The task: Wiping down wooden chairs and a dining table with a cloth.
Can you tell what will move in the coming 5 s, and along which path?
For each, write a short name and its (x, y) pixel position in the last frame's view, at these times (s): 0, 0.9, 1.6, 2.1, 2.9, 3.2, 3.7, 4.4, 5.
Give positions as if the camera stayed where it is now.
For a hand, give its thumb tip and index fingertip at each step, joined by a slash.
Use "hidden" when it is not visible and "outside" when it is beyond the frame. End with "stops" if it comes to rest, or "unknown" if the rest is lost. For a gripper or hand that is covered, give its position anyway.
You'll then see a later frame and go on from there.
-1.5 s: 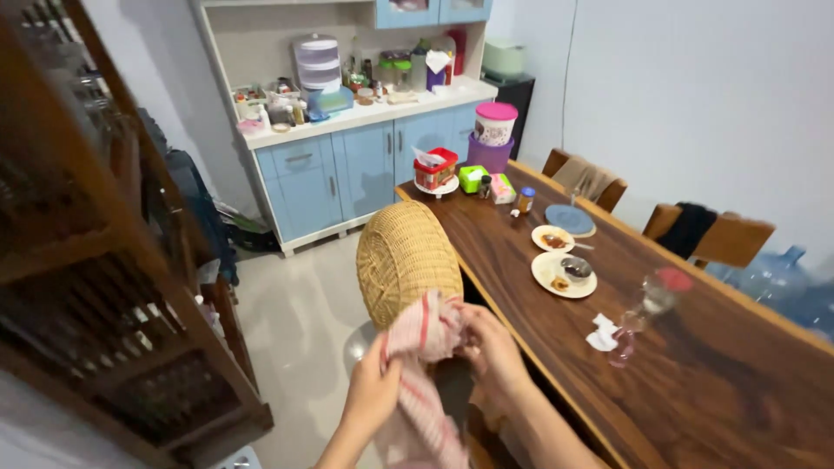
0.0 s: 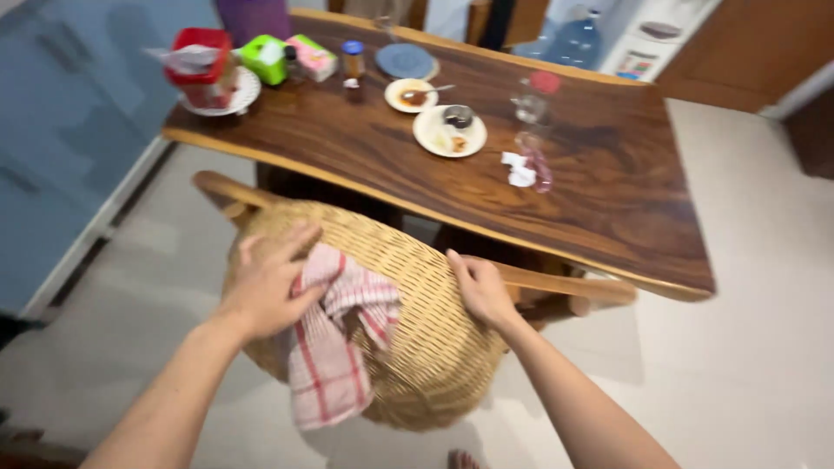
red and white checked cloth: (336, 326) (481, 306) (454, 295) (313, 203) (340, 250) (366, 256) (364, 270) (306, 333) (271, 293)
woven wicker food cover: (378, 317) (505, 315) (514, 310) (491, 296) stops
wooden chair with round seat: (237, 199) (237, 199) (237, 199) (237, 199) (328, 316) (355, 333) (365, 331) (357, 338) (364, 341)
left hand: (322, 285)/(325, 262) (486, 292)/(470, 257) (451, 265)/(447, 255) (291, 152)/(306, 159) (279, 182)/(295, 164) (240, 261)/(288, 232) (242, 256)/(287, 246) (206, 260)/(248, 275) (217, 264)/(266, 274)
right hand: (451, 252)/(452, 275) (567, 245)/(572, 256) (530, 256)/(543, 241) (345, 196)/(345, 155) (357, 251)/(360, 251) (382, 261)/(388, 260) (369, 276)/(380, 281) (306, 348)/(312, 355) (265, 273)/(262, 301)

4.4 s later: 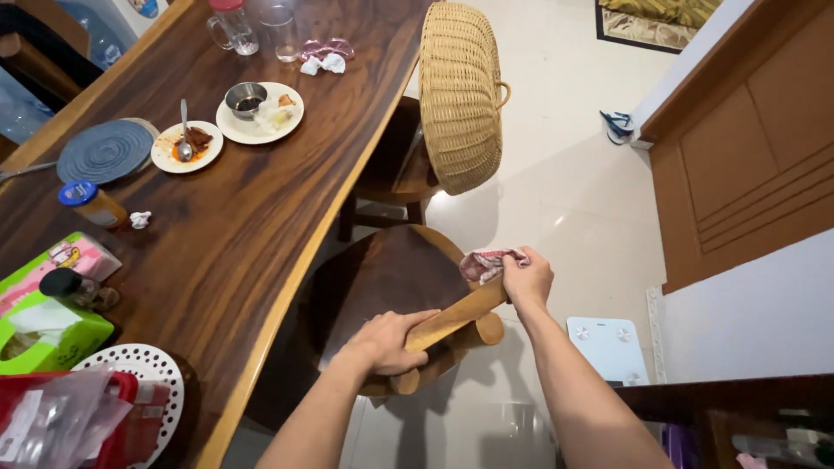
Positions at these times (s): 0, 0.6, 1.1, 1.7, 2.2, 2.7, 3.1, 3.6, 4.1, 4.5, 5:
red and white checked cloth: (487, 264) (475, 267) (500, 258) (548, 218) (560, 226) (554, 236) (482, 316) (469, 315) (481, 272) (436, 317) (514, 275)
wooden chair with round seat: (410, 313) (413, 299) (426, 297) (479, 287) (495, 301) (486, 314) (504, 324) stops
left hand: (423, 357)/(440, 309) (425, 347)/(432, 298) (437, 337)/(439, 305) (544, 304)/(523, 279) (589, 308)/(557, 286) (585, 318)/(554, 296) (448, 317)/(466, 315) (448, 308)/(432, 282) (406, 307)/(404, 283) (396, 304)/(394, 282) (418, 311)/(412, 287)
right hand: (509, 255)/(512, 253) (442, 286)/(483, 276) (459, 289)/(490, 266) (534, 260)/(558, 218) (561, 265)/(577, 215) (561, 270)/(574, 232) (479, 341)/(485, 315) (449, 333)/(451, 310) (442, 254)/(454, 239) (410, 327)/(408, 301) (486, 261)/(503, 248)

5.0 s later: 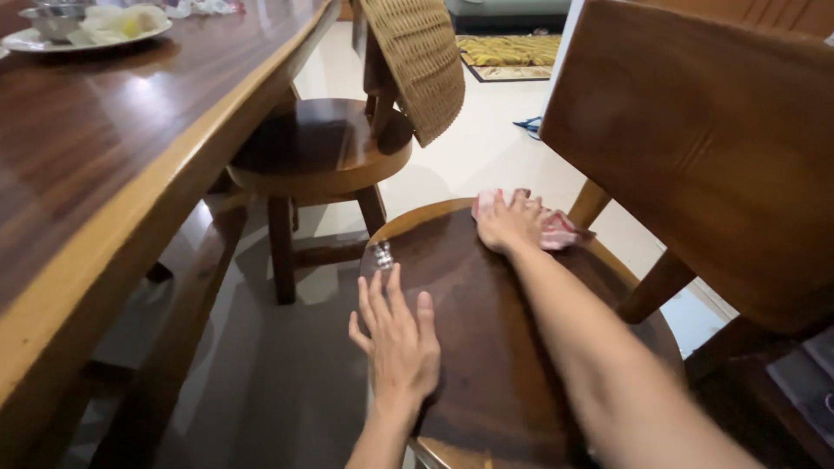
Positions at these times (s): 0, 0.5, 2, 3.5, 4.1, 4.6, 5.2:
red and white checked cloth: (532, 219) (415, 256) (484, 306) (467, 278) (605, 331) outside (588, 79)
left hand: (424, 298)/(393, 271) (417, 298)/(387, 263) (404, 289)/(387, 256) (381, 286)/(385, 271) (391, 297)/(403, 278) (442, 290)/(423, 262) (459, 292)/(429, 273)
right hand: (485, 213)/(499, 193) (362, 279)/(346, 250) (458, 335)/(439, 301) (415, 294)/(414, 274) (620, 370)/(602, 350) (748, 183)/(734, 107) (545, 108)/(548, 53)

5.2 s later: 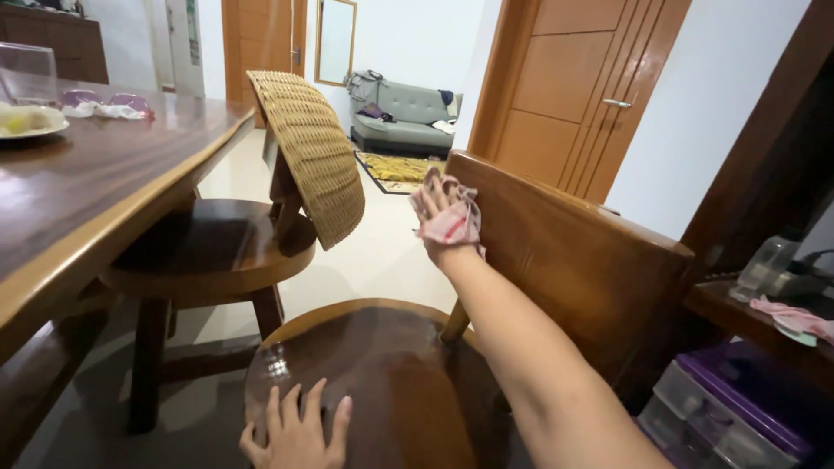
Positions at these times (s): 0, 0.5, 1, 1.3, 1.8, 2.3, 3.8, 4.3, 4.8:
red and white checked cloth: (447, 212) (493, 171) (540, 174) (563, 189) (519, 368) (511, 368) (451, 375) (452, 346) (434, 463)
left hand: (341, 401)/(313, 384) (337, 393)/(319, 381) (347, 396)/(324, 388) (351, 392)/(330, 388) (342, 380)/(326, 375) (333, 376)/(322, 371) (352, 406)/(341, 356) (361, 401)/(336, 353) (331, 384)/(315, 357)
right hand: (417, 232)/(416, 192) (459, 172)/(482, 148) (503, 211)/(521, 155) (544, 234)/(529, 184) (532, 370)/(511, 322) (502, 371)/(501, 347) (425, 394)/(447, 363) (426, 330)/(460, 310) outside/(412, 451)

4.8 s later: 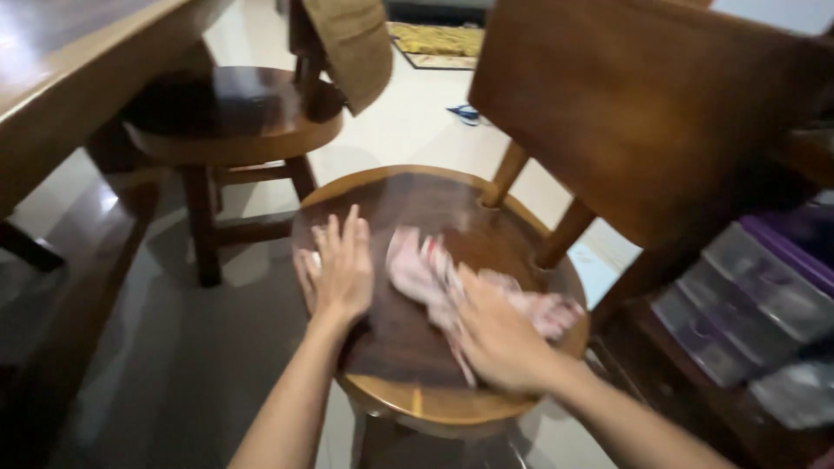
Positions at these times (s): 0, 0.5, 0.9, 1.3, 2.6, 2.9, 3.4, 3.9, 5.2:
red and white checked cloth: (469, 293) (437, 384) (312, 247) (308, 230) (550, 282) (551, 243) (554, 181) (574, 288) (393, 172)
left hand: (363, 225)/(344, 205) (276, 229)/(320, 212) (163, 271)/(186, 239) (166, 270)/(186, 245) (537, 240)/(530, 211) (532, 232)/(516, 203) (529, 221)/(504, 197) (490, 194)/(481, 192) (339, 229)/(310, 197)
right hand: (447, 326)/(447, 285) (446, 431)/(449, 409) (269, 305)/(264, 267) (253, 254)/(252, 220) (559, 328)/(554, 302) (532, 172)/(505, 173) (543, 197)/(518, 192) (569, 318)/(552, 298) (357, 176)/(361, 165)

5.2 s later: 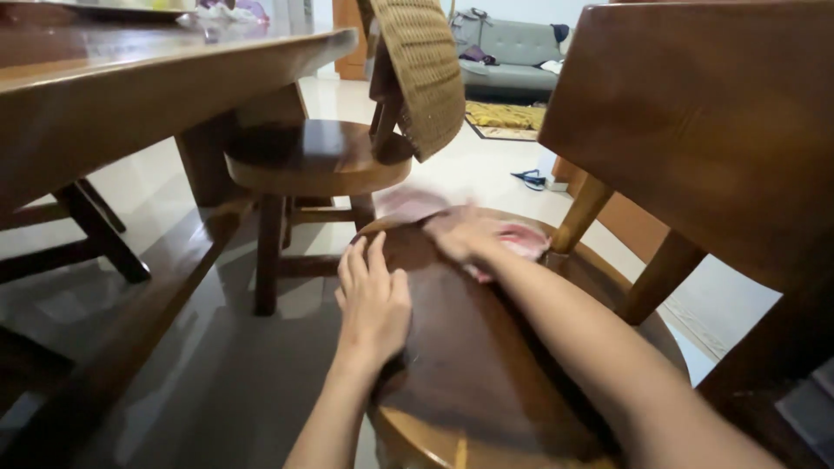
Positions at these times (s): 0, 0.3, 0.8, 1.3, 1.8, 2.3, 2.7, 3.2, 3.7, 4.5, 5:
red and white checked cloth: (463, 228) (445, 237) (518, 333) (456, 239) (429, 404) (363, 466) outside (354, 420) outside (666, 421) (739, 348)
left hand: (401, 273)/(378, 239) (385, 267)/(366, 237) (399, 266)/(382, 244) (334, 268)/(342, 244) (238, 343)/(277, 326) (293, 374)/(320, 356) (269, 399)/(297, 381) (289, 442)/(295, 395) outside/(413, 421) outside/(602, 410) (665, 333)/(651, 309)
right hand: (427, 228)/(431, 219) (374, 256)/(372, 234) (443, 383)/(428, 320) (385, 256)/(392, 220) outside/(406, 463) (343, 468)/(333, 431) outside outside outside (647, 338)/(634, 353) (759, 375)/(749, 350)

